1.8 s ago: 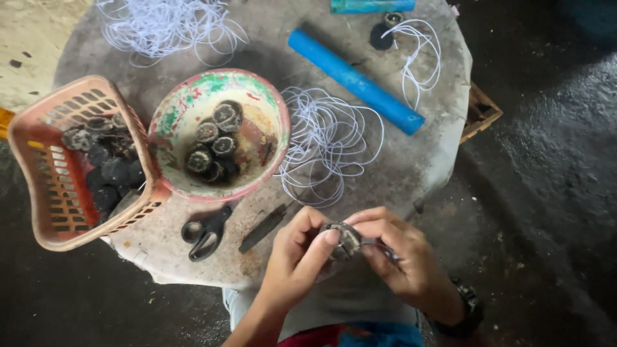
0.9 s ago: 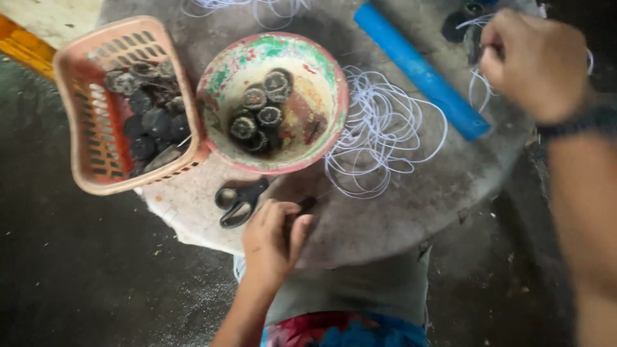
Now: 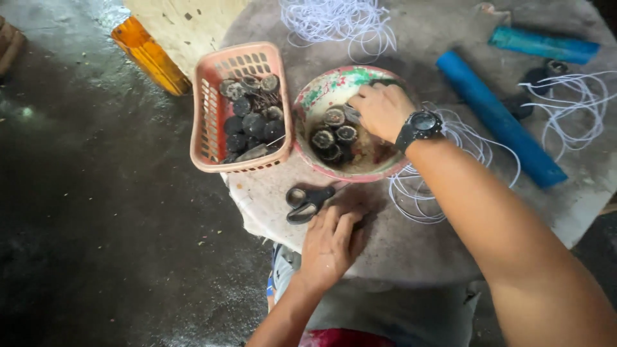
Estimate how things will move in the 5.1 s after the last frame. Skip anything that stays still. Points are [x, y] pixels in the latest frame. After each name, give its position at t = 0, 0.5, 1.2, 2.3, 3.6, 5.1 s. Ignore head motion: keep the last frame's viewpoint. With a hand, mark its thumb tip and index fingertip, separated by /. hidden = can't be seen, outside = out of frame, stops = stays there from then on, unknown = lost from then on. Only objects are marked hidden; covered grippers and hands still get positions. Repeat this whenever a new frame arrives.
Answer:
black-handled awl: [362, 221] [365, 220] [430, 241] [356, 240] [452, 176] [386, 208]
round black rubber disc: [354, 112] [429, 134] [469, 217] [374, 228] [465, 161] [406, 191]
knotted white cord loop: hidden hidden hidden hidden outside [600, 164]
loose bunch of white cords: [443, 169] [443, 169] [443, 169] [443, 169] [493, 149] [465, 183]
left hand: [364, 229]/[360, 215] [361, 231]/[367, 215] [430, 258]/[450, 232] [377, 235]/[382, 239] [464, 183]/[467, 179] [410, 206]/[412, 204]
right hand: [363, 115]/[354, 104] [449, 137]/[449, 130] [479, 208]/[457, 205] [583, 131]/[580, 128] outside outside

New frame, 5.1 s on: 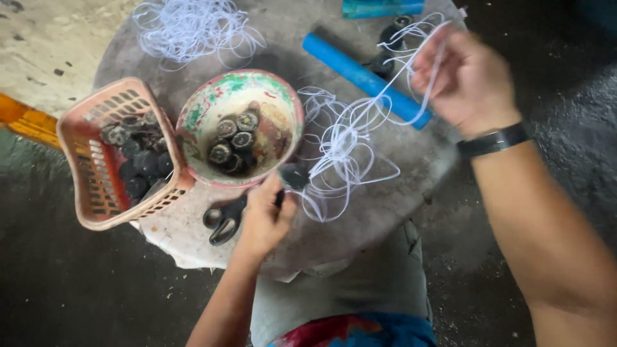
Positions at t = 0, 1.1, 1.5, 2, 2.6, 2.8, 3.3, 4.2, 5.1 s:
black-handled awl: [280, 199] [271, 193] [191, 198] [296, 236] [318, 234] [302, 237] [319, 243] [322, 243] [327, 240]
round black rubber disc: [293, 176] [238, 107] [104, 138] [269, 179] [325, 205] [316, 211] [347, 226] [350, 232] [357, 234]
knotted white cord loop: [424, 96] [322, 136] [282, 163] [401, 187] [362, 225] [383, 211] [390, 205] [387, 211] [378, 233]
loose bunch of white cords: [340, 149] [335, 130] stops
left hand: [291, 191]/[297, 187] [266, 135]/[271, 126] [147, 146]/[146, 128] [298, 198]/[295, 182] [340, 227]/[339, 221] [317, 224]/[326, 215] [337, 229]/[330, 246] [347, 235]/[340, 247] [356, 238]/[346, 246]
right hand: [444, 31]/[440, 43] [299, 178]/[296, 127] [392, 174]/[387, 193] [566, 139]/[564, 123] [349, 234]/[351, 245] [373, 205]/[363, 209] [369, 205]/[337, 193] [382, 202]/[355, 194] [369, 231]/[347, 216]

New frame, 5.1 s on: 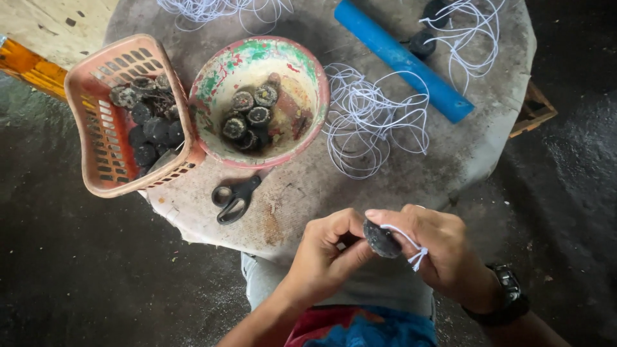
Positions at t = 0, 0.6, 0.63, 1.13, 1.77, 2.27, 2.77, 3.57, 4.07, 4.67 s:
black-handled awl: [347, 240] [342, 237] [342, 238] [342, 242] [309, 258] [316, 258] [322, 270] hidden hidden hidden
round black rubber disc: [382, 239] [377, 233] [378, 234] [378, 235] [322, 212] [328, 218] [348, 223] [354, 232] [411, 208] [411, 202]
knotted white cord loop: [407, 241] [399, 240] [400, 239] [410, 229] [420, 210] [442, 214] [458, 221] [402, 212] [411, 243] [411, 240]
left hand: [381, 243]/[368, 249] [370, 239]/[367, 243] [371, 240]/[368, 244] [368, 240]/[368, 249] [322, 218]/[318, 229] [326, 221]/[321, 234] [338, 229]/[341, 231] [377, 263]/[379, 265] [230, 121]/[230, 118] [255, 106]/[246, 94]
right hand: [397, 239]/[373, 218] [384, 238]/[369, 209] [384, 239]/[370, 207] [412, 223]/[393, 196] [530, 192]/[494, 193] [593, 202]/[602, 197] [616, 230]/[616, 239] [369, 243]/[359, 220] [424, 209]/[410, 198] [421, 202]/[409, 189]

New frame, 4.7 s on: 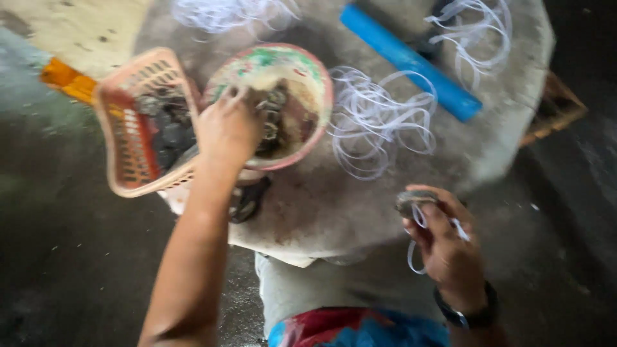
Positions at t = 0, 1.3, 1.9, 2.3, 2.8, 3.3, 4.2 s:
black-handled awl: hidden [308, 174] [344, 201] [353, 214] [327, 237] [308, 252] [278, 200]
round black rubber disc: [416, 202] [393, 197] [393, 199] [397, 206] [346, 203] [279, 202] hidden
knotted white cord loop: [416, 241] [399, 239] [405, 243] [404, 244] [404, 238] [393, 203] [476, 65]
small thin stick: hidden [353, 177] [382, 196] [392, 204] [352, 201] hidden hidden
left hand: [264, 111]/[255, 100] [341, 166]/[336, 176] [372, 191]/[362, 207] [377, 203]/[363, 209] [332, 192]/[338, 206] [279, 206]/[282, 205] [296, 184]/[294, 183]
right hand: [426, 203]/[415, 190] [404, 198]/[393, 191] [400, 216]/[389, 187] [395, 219]/[382, 194] [480, 202]/[435, 178] [533, 195]/[490, 169] [471, 41]/[466, 44]

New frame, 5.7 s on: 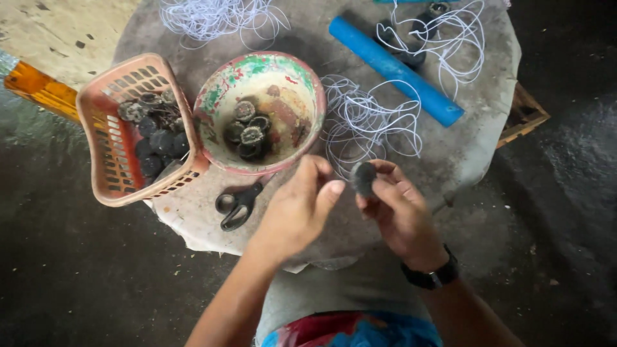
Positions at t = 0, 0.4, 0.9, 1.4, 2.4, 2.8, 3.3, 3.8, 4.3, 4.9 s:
black-handled awl: [323, 183] [345, 204] [287, 215] [342, 224] [275, 236] [287, 241] [280, 240] [280, 220] [334, 110] [147, 79]
round black rubber disc: [364, 179] [391, 183] [385, 198] [374, 209] [296, 223] [310, 226] [302, 224] [297, 197] [348, 73] outside
knotted white cord loop: hidden hidden hidden hidden hidden hidden [393, 28] [394, 50] [395, 86] [233, 44]
loose bunch of white cords: [366, 123] [366, 123] [366, 123] [366, 123] [366, 123] [366, 123] [354, 117] [343, 127] stops
left hand: [341, 186]/[331, 171] [358, 203]/[355, 189] [363, 207]/[362, 205] [361, 214]/[365, 209] [290, 228]/[292, 237] [304, 233]/[308, 241] [296, 232]/[300, 241] [300, 208]/[304, 205] [391, 87]/[380, 55] outside/[87, 21]
right hand: [376, 183]/[371, 167] [395, 188]/[377, 167] [388, 201]/[376, 180] [388, 199]/[373, 197] [507, 104]/[509, 97] [383, 68]/[370, 68] outside unknown

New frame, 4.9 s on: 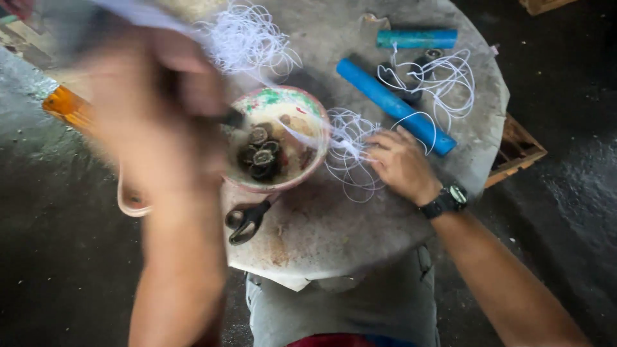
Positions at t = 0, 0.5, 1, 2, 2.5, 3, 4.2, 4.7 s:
black-handled awl: [207, 108] [216, 118] [296, 146] [294, 196] [307, 217] [369, 243] hidden hidden
round black rubber disc: [67, 24] [230, 85] [310, 125] [306, 181] [321, 197] [390, 233] [329, 230] [337, 230]
knotted white cord loop: [260, 82] [276, 168] [352, 200] [433, 153] [464, 180] [469, 196] [442, 189] [442, 209]
left hand: [148, 33]/[176, 70] [255, 102]/[262, 122] [323, 143]/[322, 147] [328, 186]/[322, 194] [330, 210]/[337, 199] [376, 238]/[368, 248] [330, 237]/[337, 246] [331, 233]/[338, 245]
right hand: [371, 160]/[363, 154] [381, 171]/[367, 143] [368, 162]/[369, 142] [570, 116]/[559, 111] [575, 143]/[563, 139] [592, 150]/[610, 126] [574, 126]/[580, 127] [575, 162]/[563, 165]

